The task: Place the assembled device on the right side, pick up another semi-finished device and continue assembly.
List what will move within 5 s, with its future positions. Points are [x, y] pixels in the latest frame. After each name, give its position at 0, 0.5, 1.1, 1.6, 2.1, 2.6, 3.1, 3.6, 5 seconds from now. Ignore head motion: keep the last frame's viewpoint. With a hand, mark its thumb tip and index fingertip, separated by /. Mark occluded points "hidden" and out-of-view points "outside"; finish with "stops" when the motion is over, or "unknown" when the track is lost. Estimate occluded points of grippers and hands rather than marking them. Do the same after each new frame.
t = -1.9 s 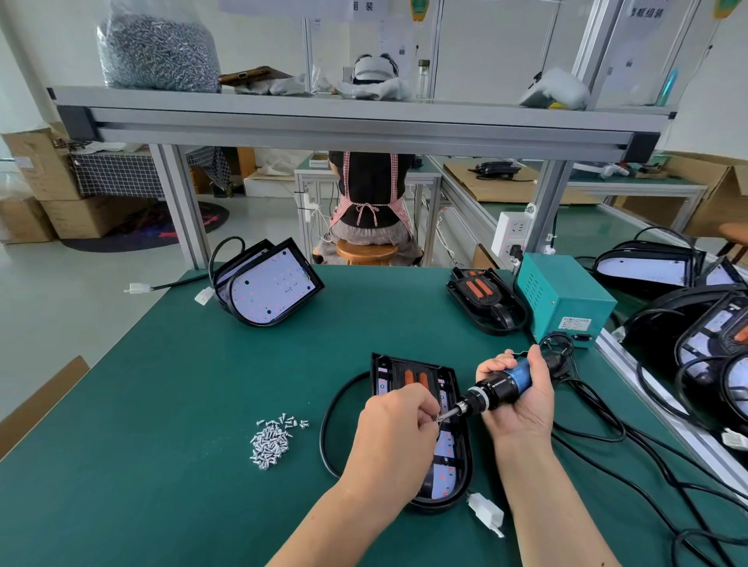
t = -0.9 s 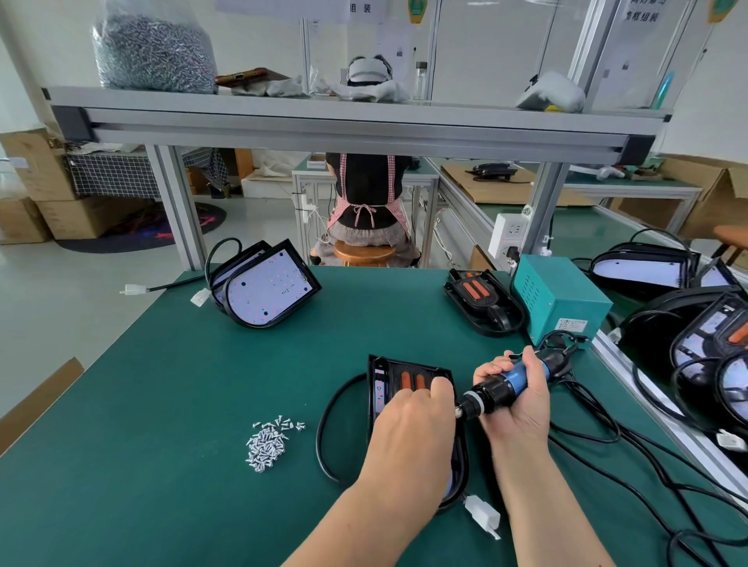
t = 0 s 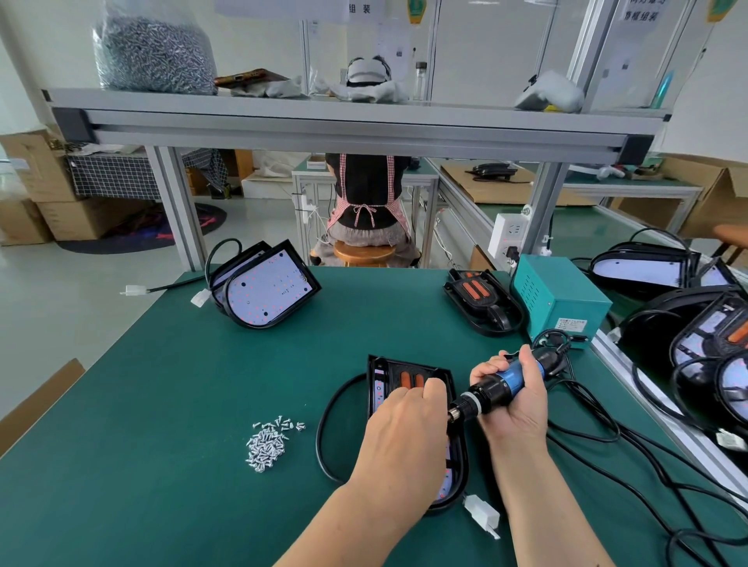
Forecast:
blue and black electric screwdriver: [503, 386] [504, 384] [504, 385] [507, 359] [471, 294] [450, 276] [446, 277] [418, 268] [489, 294]
black lamp assembly with orange strips: [421, 427] [421, 427] [411, 432] [398, 430] [393, 427] [392, 425] [395, 427] [398, 427] [406, 432]
left hand: [433, 415]/[434, 403] [387, 385]/[358, 372] [411, 409]/[382, 372] [408, 411]/[398, 377] [405, 412]/[398, 383] [405, 410]/[397, 380] [405, 408]/[394, 375] [406, 405]/[383, 367] [407, 409]/[397, 380]
right hand: [518, 343]/[505, 354] [515, 341]/[506, 354] [514, 342]/[507, 355] [518, 311]/[518, 326] [465, 255]/[477, 264] [432, 247]/[448, 253] [425, 250]/[442, 253] [388, 251]/[405, 249] [474, 259]/[488, 264]

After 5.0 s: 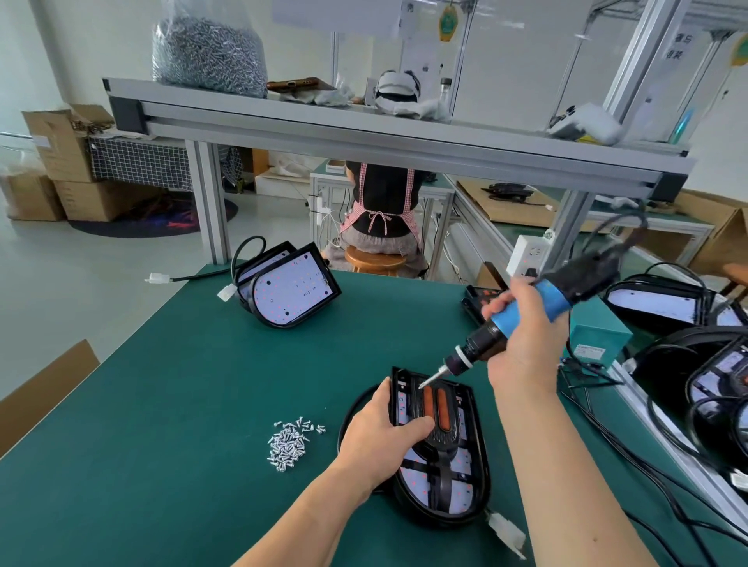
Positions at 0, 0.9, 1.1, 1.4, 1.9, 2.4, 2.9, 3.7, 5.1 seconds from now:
blue and black electric screwdriver: [520, 316] [527, 407] [524, 407] [522, 405] [523, 406] [527, 404] stops
left hand: [430, 421]/[419, 392] [429, 402]/[415, 394] [356, 391]/[361, 395] [319, 411]/[321, 412] [305, 408]/[317, 409] [363, 372]/[368, 382] [454, 488]/[482, 468] [444, 415]/[459, 423] [442, 453]/[466, 446]
right hand: [508, 281]/[522, 287] [541, 366]/[536, 377] [539, 366]/[534, 376] [538, 365]/[534, 377] [539, 366]/[534, 376] [545, 364]/[539, 374] [551, 364]/[537, 374] stops

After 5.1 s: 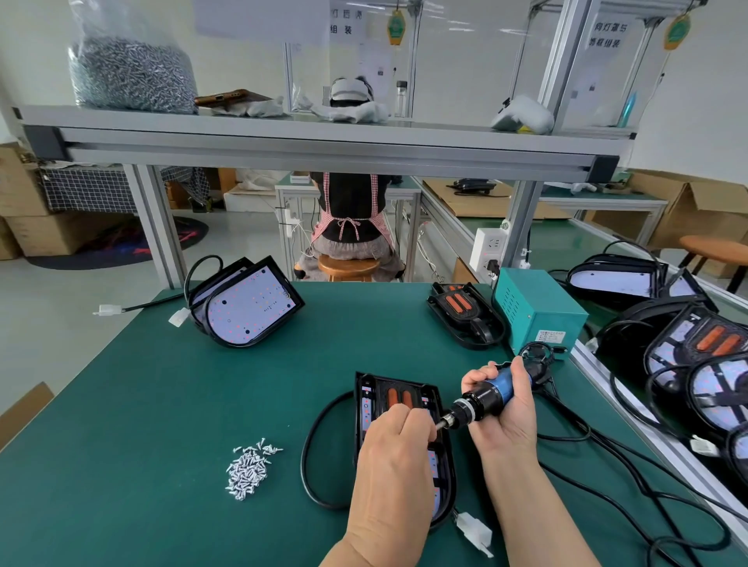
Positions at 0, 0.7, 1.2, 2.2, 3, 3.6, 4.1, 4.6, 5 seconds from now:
blue and black electric screwdriver: [493, 393] [482, 393] [480, 391] [480, 393] [479, 395] [477, 392] [460, 365] [435, 330] [421, 337]
black lamp assembly with orange strips: [404, 438] [404, 438] [404, 438] [404, 438] [404, 452] [403, 455] stops
left hand: [406, 457]/[427, 448] [397, 476]/[419, 455] [395, 466]/[422, 448] [430, 426]/[422, 417] [385, 412]/[358, 363] [383, 417]/[365, 395] [382, 416]/[378, 397] [384, 414]/[376, 397] [386, 411]/[374, 400]
right hand: [509, 352]/[495, 362] [494, 350]/[483, 364] [490, 350]/[478, 362] [491, 350]/[481, 363] [489, 351]/[477, 364] [489, 348]/[479, 358] [467, 316]/[463, 329] [421, 297]/[432, 307] [397, 315]/[408, 318]

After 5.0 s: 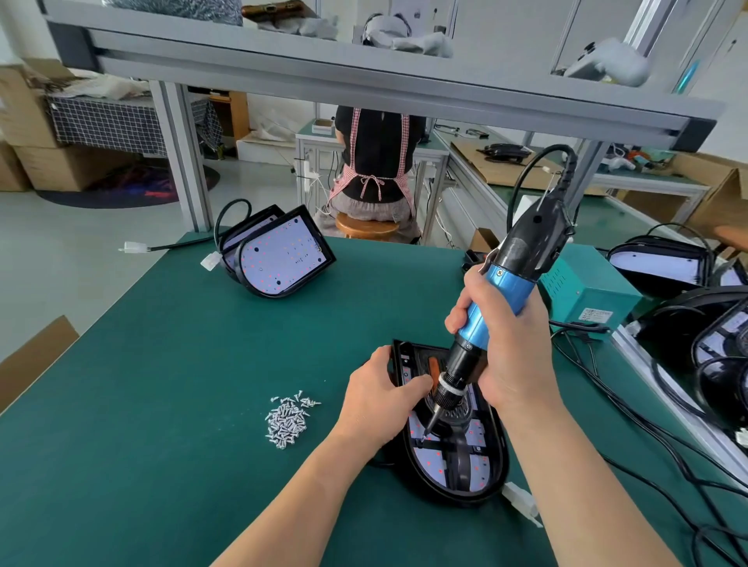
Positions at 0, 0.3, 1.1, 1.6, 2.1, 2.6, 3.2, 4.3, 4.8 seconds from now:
blue and black electric screwdriver: [497, 302] [484, 304] [486, 306] [558, 296] [513, 353] [490, 350] [505, 360] stops
black lamp assembly with orange strips: [451, 423] [451, 425] [445, 425] [446, 421] [446, 420] [444, 420] [441, 415] [443, 369] [485, 340]
left hand: [428, 375]/[415, 363] [431, 377]/[416, 365] [425, 377]/[418, 367] [427, 380]/[423, 362] [428, 378]/[425, 360] [425, 378]/[417, 359] [402, 366]/[416, 357] [381, 344]/[373, 331] [411, 357]/[407, 332]
right hand: [464, 276]/[473, 280] [447, 282]/[459, 280] [442, 302]/[461, 301] [528, 256]/[535, 267] [484, 345]/[507, 342] [484, 362]/[499, 343] [488, 504]/[477, 412] [471, 380]/[470, 369] [517, 359]/[519, 348]

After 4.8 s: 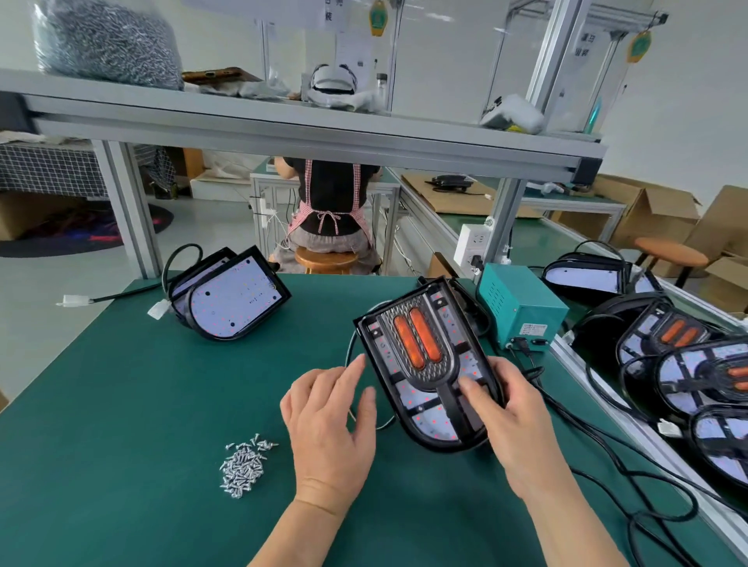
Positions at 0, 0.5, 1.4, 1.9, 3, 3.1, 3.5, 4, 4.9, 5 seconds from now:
black lamp assembly with orange strips: [430, 364] [408, 358] [598, 339] outside outside [743, 374] [723, 372] [711, 379] stops
left hand: [363, 387]/[359, 363] [347, 392]/[351, 407] [343, 394]/[348, 411] [344, 396]/[349, 414] [350, 396]/[353, 413] [349, 396]/[352, 413] [348, 396]/[351, 414] [348, 395]/[351, 412] [346, 392]/[351, 407] [348, 392]/[354, 403]
right hand: [460, 378]/[460, 368] [444, 372]/[446, 358] [626, 360]/[631, 354] outside [711, 393]/outside [705, 405]/outside [666, 379]/[707, 348] [480, 334]/[490, 302] [358, 384]/[360, 356] [358, 384]/[358, 360]

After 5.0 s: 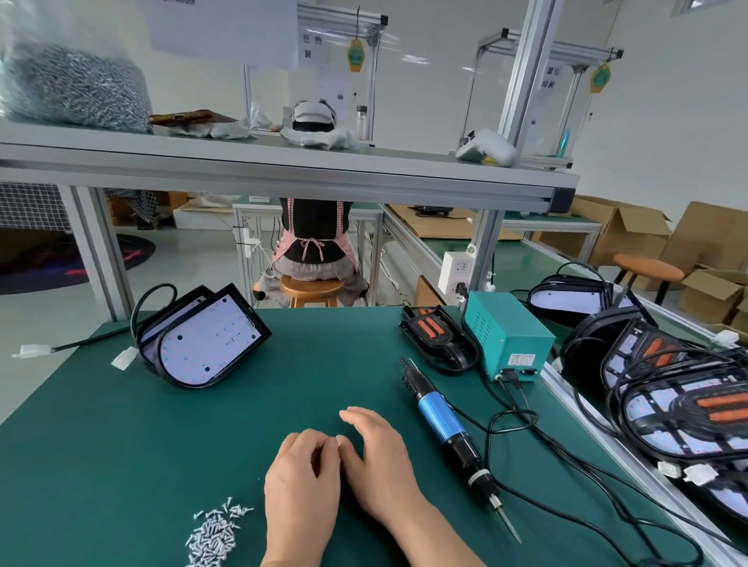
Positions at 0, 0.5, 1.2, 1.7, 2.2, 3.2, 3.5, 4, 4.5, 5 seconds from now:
black lamp housing with white LED board: [209, 338] [209, 338] [215, 337] [274, 350] [346, 384] [344, 396] [358, 396] [359, 389] [359, 412] [381, 449]
black lamp housing with white LED board: [173, 314] [173, 314] [173, 314] [236, 333] [315, 350] [302, 383] stops
left hand: [330, 441]/[336, 455] [284, 403]/[266, 388] [185, 342]/[134, 358] [245, 368]/[218, 365] [317, 407]/[295, 379] [298, 403]/[298, 406] [296, 442]/[318, 434] [325, 460]/[328, 402] [340, 424]/[333, 409] [348, 457]/[341, 417]
right hand: [340, 431]/[341, 402] [345, 435]/[335, 424] [342, 432]/[333, 429] [345, 429]/[337, 421] [357, 407]/[378, 376] [364, 413]/[389, 376] [383, 408]/[391, 373] [386, 396]/[387, 368] [391, 407]/[392, 375] [418, 464]/[420, 412]

